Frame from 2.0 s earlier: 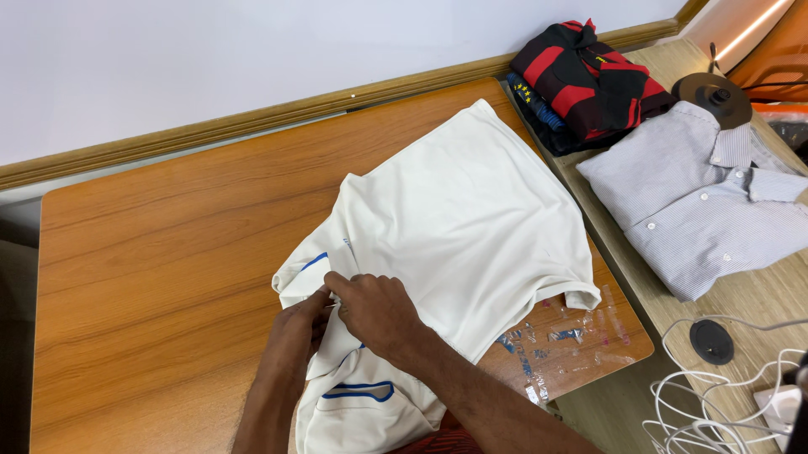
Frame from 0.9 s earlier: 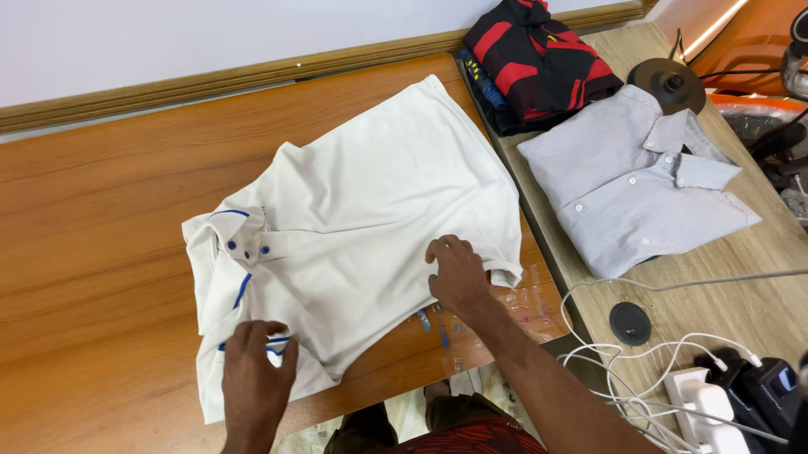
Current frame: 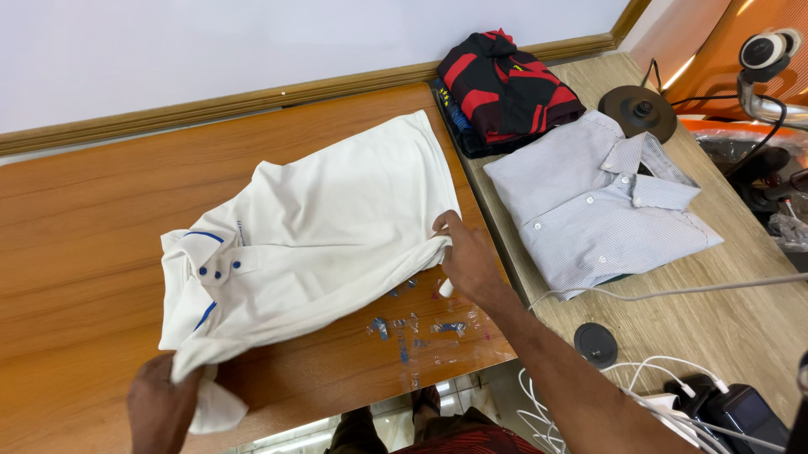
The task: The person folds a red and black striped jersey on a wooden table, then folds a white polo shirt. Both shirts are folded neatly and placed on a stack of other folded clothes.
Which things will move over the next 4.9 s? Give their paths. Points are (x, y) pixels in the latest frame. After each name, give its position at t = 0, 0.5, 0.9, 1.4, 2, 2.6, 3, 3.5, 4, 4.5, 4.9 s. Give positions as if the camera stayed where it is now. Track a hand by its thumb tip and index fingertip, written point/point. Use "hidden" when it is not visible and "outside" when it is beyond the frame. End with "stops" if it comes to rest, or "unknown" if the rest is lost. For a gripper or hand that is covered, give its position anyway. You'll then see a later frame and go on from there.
white polo shirt with blue trim: (322, 246) (326, 252) (309, 287) outside (270, 343) (290, 286) (299, 296) (306, 295) (304, 296) (307, 307) (292, 291)
left hand: (197, 363)/(181, 361) (232, 338)/(182, 290) (156, 382)/(157, 370) outside (20, 308)/(27, 274) (93, 207)/(82, 188) (182, 361)/(182, 337) (139, 290)/(130, 298) (156, 244)/(153, 243) (160, 283)/(156, 283) (115, 283)/(99, 267)
right hand: (445, 243)/(436, 227) (420, 243)/(430, 226) (434, 274)/(422, 266) (447, 304)/(428, 305) (431, 209)/(438, 200) (423, 170)/(416, 159) (425, 254)/(432, 248) (428, 219)/(437, 204) (408, 201)/(406, 176) (411, 209)/(427, 193) (433, 195)/(449, 165)

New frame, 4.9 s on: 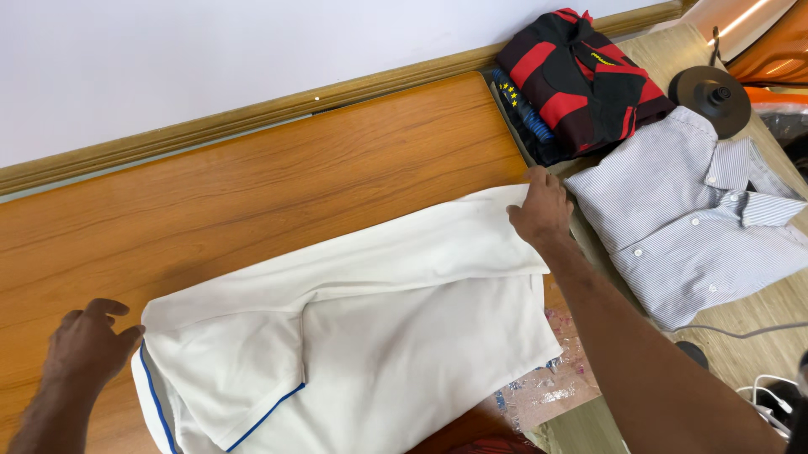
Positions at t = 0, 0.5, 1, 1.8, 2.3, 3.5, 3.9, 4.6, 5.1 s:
white polo shirt with blue trim: (360, 328) (353, 327) (358, 335) (361, 344) (358, 338) (364, 331) (357, 320) (354, 317) (348, 316)
left hand: (142, 330)/(115, 310) (250, 362)/(194, 377) (275, 403)/(205, 402) (230, 414)/(246, 384) (235, 453)/(245, 442) (208, 318)/(170, 289) (215, 328)/(190, 300) (138, 248)/(135, 236) (202, 350)/(159, 315)
right hand: (511, 211)/(531, 177) (491, 272)/(494, 225) (483, 292)/(489, 256) (314, 377)/(307, 346) (314, 386)/(320, 389) (477, 247)/(475, 215) (470, 233)/(464, 192) (473, 188)/(490, 157) (480, 253)/(482, 210)

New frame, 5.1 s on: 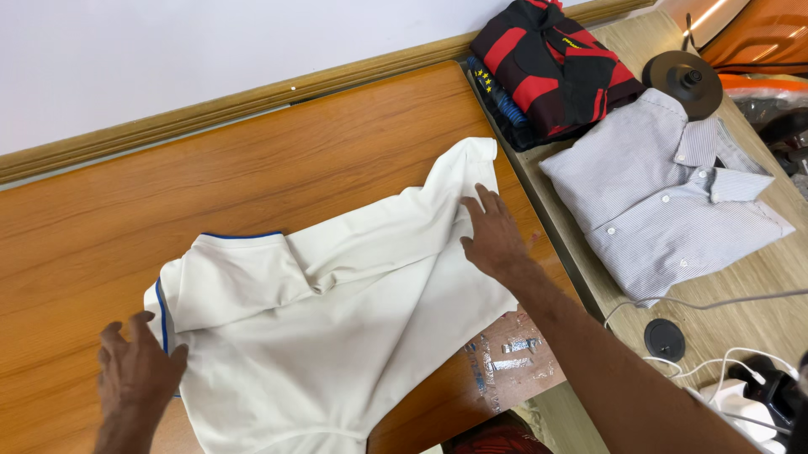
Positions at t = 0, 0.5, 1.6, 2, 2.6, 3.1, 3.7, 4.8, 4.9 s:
white polo shirt with blue trim: (335, 309) (323, 295) (316, 264) (315, 261) (317, 262) (323, 269) (329, 233) (316, 231) (315, 232)
left hand: (189, 348)/(145, 314) (215, 363)/(158, 322) (208, 312)/(165, 269) (244, 361)/(178, 347) (249, 425)/(205, 450) (278, 449)/outside (120, 265)/(143, 260) (149, 325)/(157, 335) (160, 311)/(174, 329)
right hand: (463, 243)/(465, 201) (459, 275)/(484, 216) (454, 253)/(486, 199) (472, 263)/(505, 223) (491, 270)/(516, 256) (494, 284)/(500, 273) (510, 216)/(499, 218) (457, 238)/(482, 212) (455, 237)/(486, 212)

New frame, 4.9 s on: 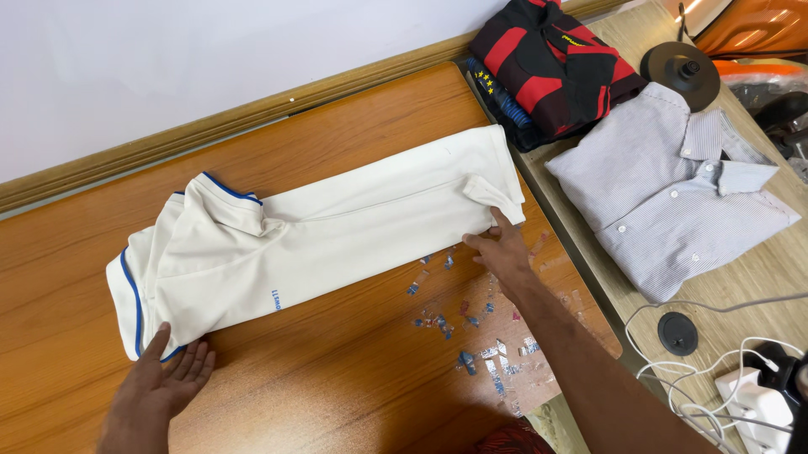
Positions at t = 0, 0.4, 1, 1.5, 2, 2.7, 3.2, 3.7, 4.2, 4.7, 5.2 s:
white polo shirt with blue trim: (322, 240) (324, 247) (319, 303) (318, 302) (325, 304) stops
left hand: (169, 329)/(183, 346) (175, 345)/(184, 341) (173, 414)/(182, 410) (196, 425)/(197, 419) (204, 428)/(209, 427) (194, 359)/(177, 352) (198, 299)/(205, 287) (200, 304)/(175, 287) (245, 436)/(253, 391) (298, 379)/(295, 350) (193, 340)/(177, 320)
right hand: (466, 240)/(495, 212) (485, 244)/(505, 225) (519, 265)/(532, 259) (539, 261)/(548, 257) (519, 256)/(526, 226) (483, 282)/(487, 267) (479, 282)/(484, 267) (478, 281)/(482, 268) (483, 283)/(485, 271) (485, 296)/(487, 276) (450, 322)/(450, 280)

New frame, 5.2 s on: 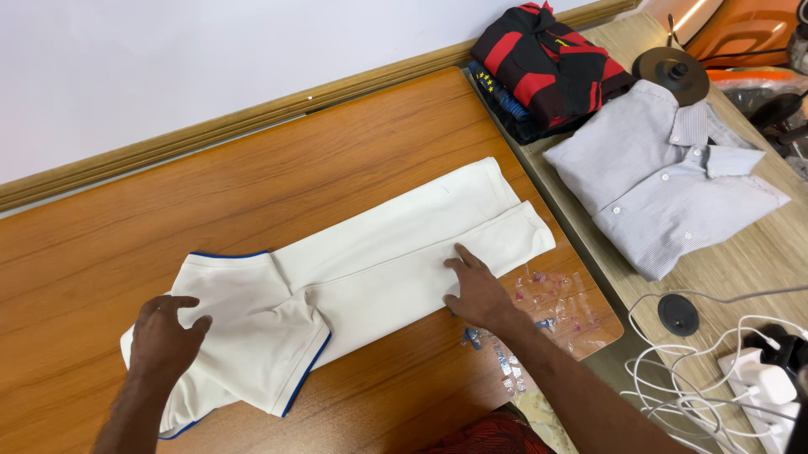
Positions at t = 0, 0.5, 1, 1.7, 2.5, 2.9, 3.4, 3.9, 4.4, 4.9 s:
white polo shirt with blue trim: (335, 288) (335, 288) (337, 290) (333, 291) (333, 291) (325, 293) (320, 294) (317, 291) (303, 297) (303, 297)
left hand: (207, 322)/(192, 304) (206, 300)/(197, 286) (204, 281)/(182, 265) (206, 334)/(175, 308) (287, 371)/(258, 325) (431, 333)/(417, 288) (471, 329)/(449, 290) (463, 272)/(440, 276) (414, 298)/(398, 296) (432, 296)/(420, 288)
right hand: (449, 301)/(449, 263) (442, 299)/(447, 265) (439, 297)/(451, 262) (440, 301)/(448, 261) (526, 266)/(532, 238) (520, 242)/(538, 229) (506, 236)/(512, 228) (480, 230)/(477, 214) (452, 264)/(451, 258) (464, 272)/(462, 252)

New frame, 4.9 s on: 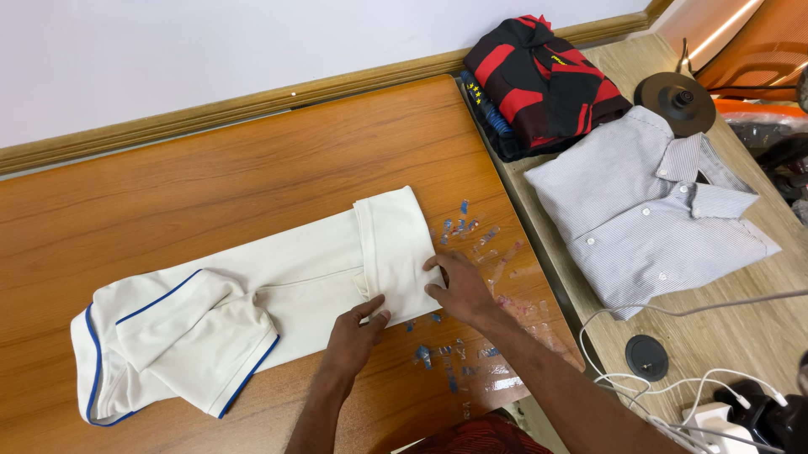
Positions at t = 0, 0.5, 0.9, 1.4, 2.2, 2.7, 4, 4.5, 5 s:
white polo shirt with blue trim: (259, 300) (259, 302) (256, 303) (266, 307) (324, 303) (337, 287) (301, 300) (291, 305) (293, 295)
left hand: (388, 313)/(383, 302) (373, 323)/(356, 311) (402, 295)/(387, 283) (387, 271)/(391, 290) (458, 322)/(451, 331) (351, 440)/(324, 439) (329, 271)/(317, 259) (319, 341)/(288, 296) (301, 337)/(289, 303)
right hand: (429, 291)/(432, 269) (420, 294)/(433, 284) (404, 293)/(411, 276) (395, 313)/(388, 294) (456, 275)/(452, 270) (471, 240)/(472, 233) (384, 289)/(381, 269) (390, 318)/(386, 294) (384, 299)/(384, 283)

